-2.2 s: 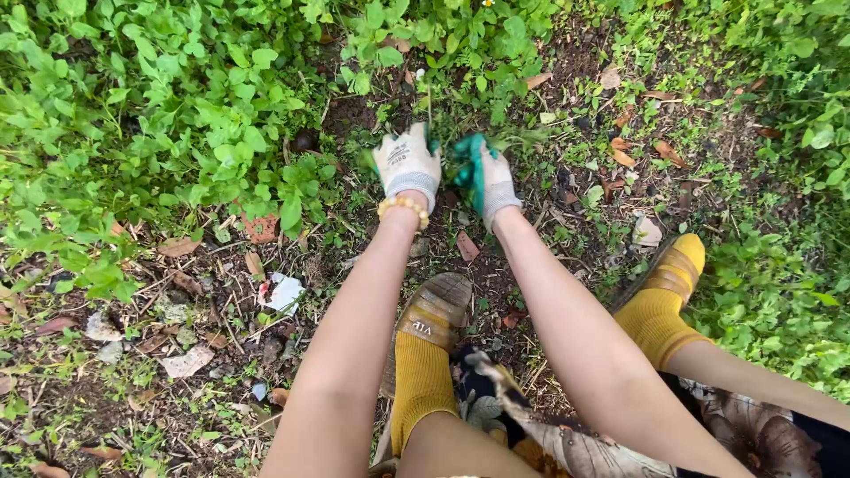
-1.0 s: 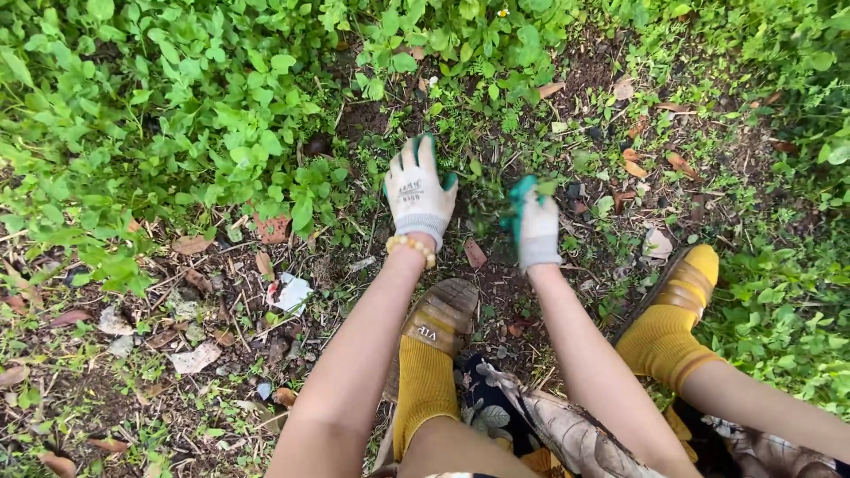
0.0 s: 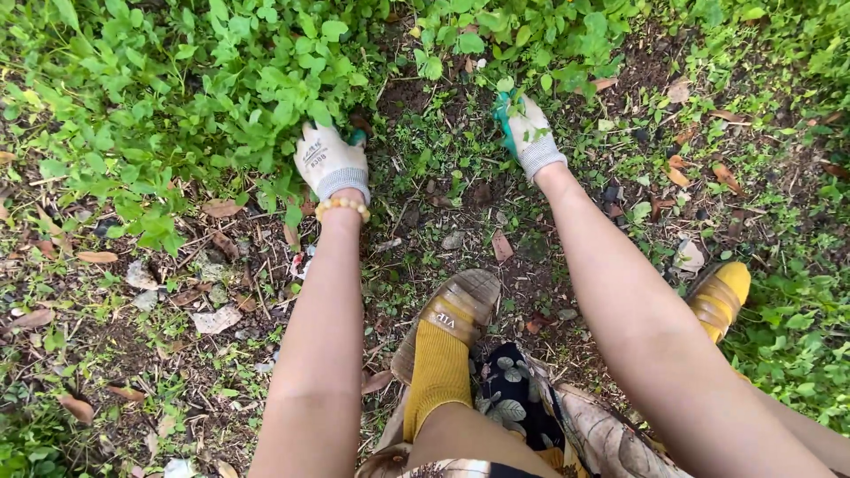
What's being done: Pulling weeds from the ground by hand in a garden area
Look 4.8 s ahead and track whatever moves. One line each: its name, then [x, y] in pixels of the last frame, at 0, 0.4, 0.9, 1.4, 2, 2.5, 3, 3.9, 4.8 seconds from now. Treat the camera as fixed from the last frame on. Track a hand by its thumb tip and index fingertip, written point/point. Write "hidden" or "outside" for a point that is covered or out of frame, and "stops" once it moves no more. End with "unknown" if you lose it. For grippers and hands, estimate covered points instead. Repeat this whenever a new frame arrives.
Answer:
small dark round stone: [369, 140] [361, 148] [351, 157] hidden hidden hidden hidden hidden hidden
handful of small weeds: [515, 109] [501, 115] [500, 115] [506, 111] [516, 80] hidden hidden [503, 168] [463, 165]
left hand: [361, 144]/[320, 127] [370, 148]/[333, 115] [364, 177]/[340, 160] outside [318, 227]/[318, 225] [380, 217]/[380, 214] [395, 223]/[387, 219] [402, 119]/[422, 80] [410, 223]/[405, 230]
right hand: [509, 107]/[511, 93] [494, 113]/[496, 100] [494, 111]/[494, 108] [501, 115]/[501, 101] [519, 93]/[519, 99] unknown

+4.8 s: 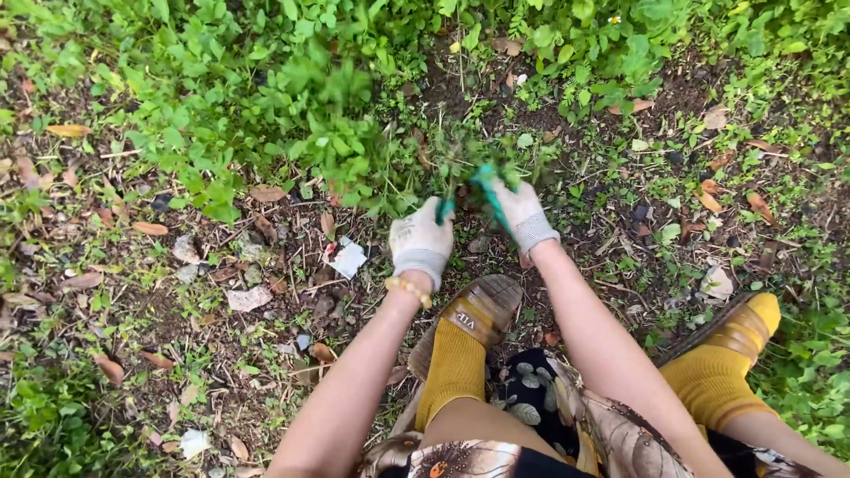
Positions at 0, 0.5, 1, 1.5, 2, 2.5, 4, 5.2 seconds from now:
handful of small weeds: [502, 166] [614, 171] [462, 129] [535, 150] [503, 154] [590, 188] [476, 175] [494, 162]
bunch of long-stemmed leafy weeds: hidden hidden hidden hidden hidden hidden [409, 130] [443, 169]
left hand: [452, 211]/[446, 218] [483, 177]/[468, 144] [441, 190]/[422, 168] [451, 164]/[445, 147] [451, 194]/[439, 175] [475, 165]/[477, 163] [416, 165]/[391, 145] [432, 194]/[422, 158]
right hand: [492, 181]/[495, 181] [599, 153]/[592, 156] [460, 142]/[482, 112] [529, 164]/[548, 134] [498, 159]/[515, 141] [581, 187]/[592, 177] [463, 190]/[480, 168] [484, 174]/[486, 170]

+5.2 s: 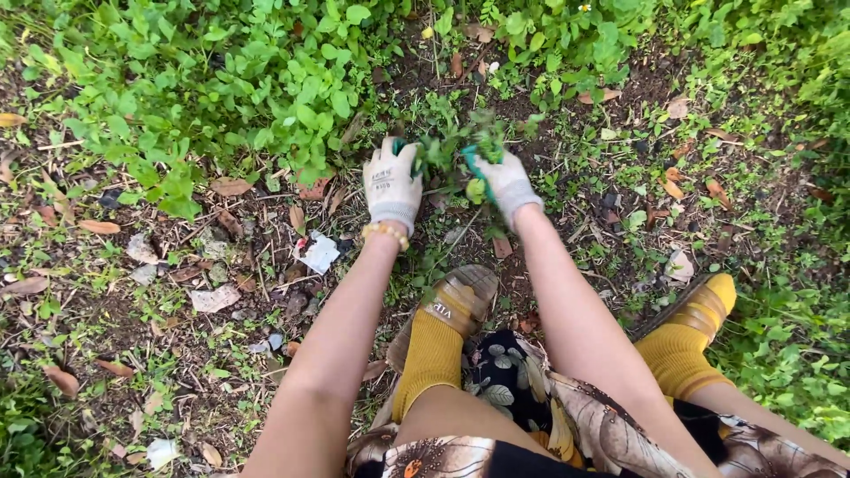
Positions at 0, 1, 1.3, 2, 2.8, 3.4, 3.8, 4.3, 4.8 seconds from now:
handful of small weeds: [483, 146] [546, 176] [544, 189] [439, 195] [517, 152] [515, 152] [511, 163] [547, 119] [519, 14]
bunch of long-stemmed leafy weeds: [433, 153] [427, 180] [413, 273] [366, 133] [376, 125] [367, 79] [470, 3] [427, 39] [408, 104]
left hand: [421, 179]/[411, 142] [420, 217]/[418, 194] [390, 295]/[402, 254] [384, 161]/[357, 136] [403, 130]/[397, 121] [393, 106]/[366, 85] [499, 36]/[448, 3] [447, 65]/[434, 75] [447, 118]/[433, 130]
right hand: [473, 158]/[474, 154] [529, 190]/[528, 189] [526, 199]/[534, 197] [432, 208]/[438, 194] [503, 162]/[523, 149] [501, 164]/[534, 140] [497, 171]/[526, 150] [528, 121]/[549, 109] [506, 31]/[511, 30]

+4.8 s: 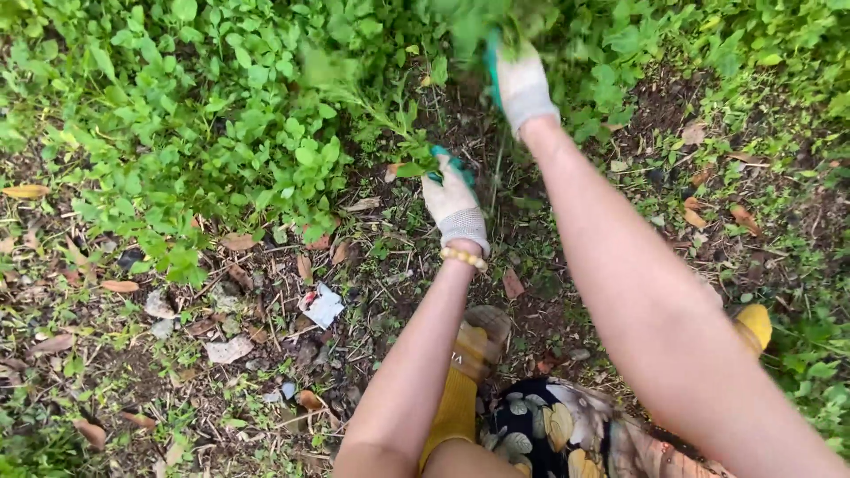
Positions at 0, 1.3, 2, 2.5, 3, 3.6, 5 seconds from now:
bunch of long-stemmed leafy weeds: [401, 139] [407, 143] [412, 141] [407, 147] [439, 144] [428, 153] [433, 136]
left hand: [442, 151]/[430, 161] [428, 155]/[413, 175] [431, 154]/[409, 172] [431, 155]/[407, 175] [480, 167]/[431, 173] [441, 148]/[410, 172] [465, 158]/[417, 167]
right hand: [496, 52]/[501, 49] [505, 72]/[524, 52] [520, 84]/[512, 49] [524, 68]/[539, 81] [492, 204]/[503, 187] [557, 87]/[573, 40] [478, 183]/[487, 174]

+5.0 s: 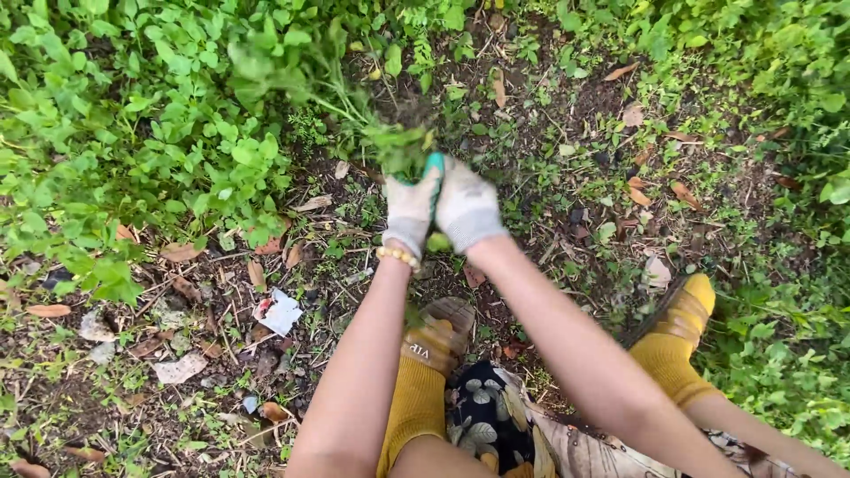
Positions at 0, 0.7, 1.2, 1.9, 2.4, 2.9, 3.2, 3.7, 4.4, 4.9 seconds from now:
bunch of long-stemmed leafy weeds: [396, 135] [408, 174] [409, 170] [433, 143] [436, 145] [454, 137] [458, 150] [456, 146] [412, 152] [135, 359]
left hand: [429, 156]/[383, 167] [415, 166]/[383, 190] [422, 163]/[395, 187] [460, 153]/[440, 155] [465, 154]/[428, 167] [467, 156]/[444, 152] [461, 156]/[431, 162] [461, 158]/[438, 161] [441, 171]/[440, 163] [192, 290]/[182, 277]
right hand: [442, 180]/[451, 171] [512, 157]/[547, 121] [475, 185]/[473, 186] [563, 40]/outside [594, 48]/[608, 68] [474, 192]/[488, 153] [591, 98]/[601, 29] [604, 75]/[610, 95] [447, 197]/[461, 171] [339, 234]/[332, 204]

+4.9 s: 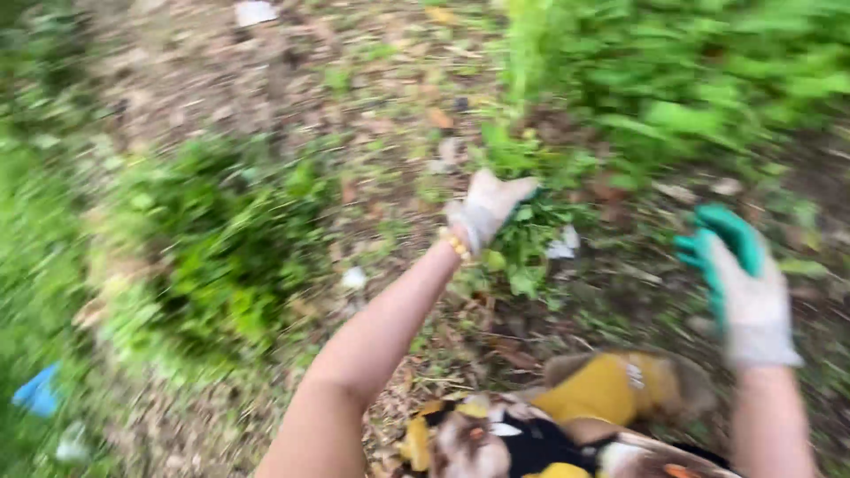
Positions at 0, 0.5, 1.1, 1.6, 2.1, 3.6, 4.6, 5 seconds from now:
bunch of long-stemmed leafy weeds: [529, 193] [139, 237] [239, 192] hidden hidden hidden hidden hidden
small tuft of green weeds: hidden hidden hidden [636, 154] [634, 166] [549, 141] [640, 169] [583, 154]
left hand: [528, 184]/[522, 171] [205, 249]/[128, 271] [561, 237]/[551, 201] [617, 192]/[597, 168] [619, 186]/[607, 160] [555, 150]/[533, 148] [638, 190]/[624, 152] [594, 176]/[583, 165]
right hand: [703, 239]/[706, 216] [732, 225]/[716, 215] [665, 268]/[657, 262] [684, 287]/[688, 282] [692, 287]/[700, 291] [714, 275]/[717, 282] [698, 279]/[700, 286] [699, 283]/[699, 289]

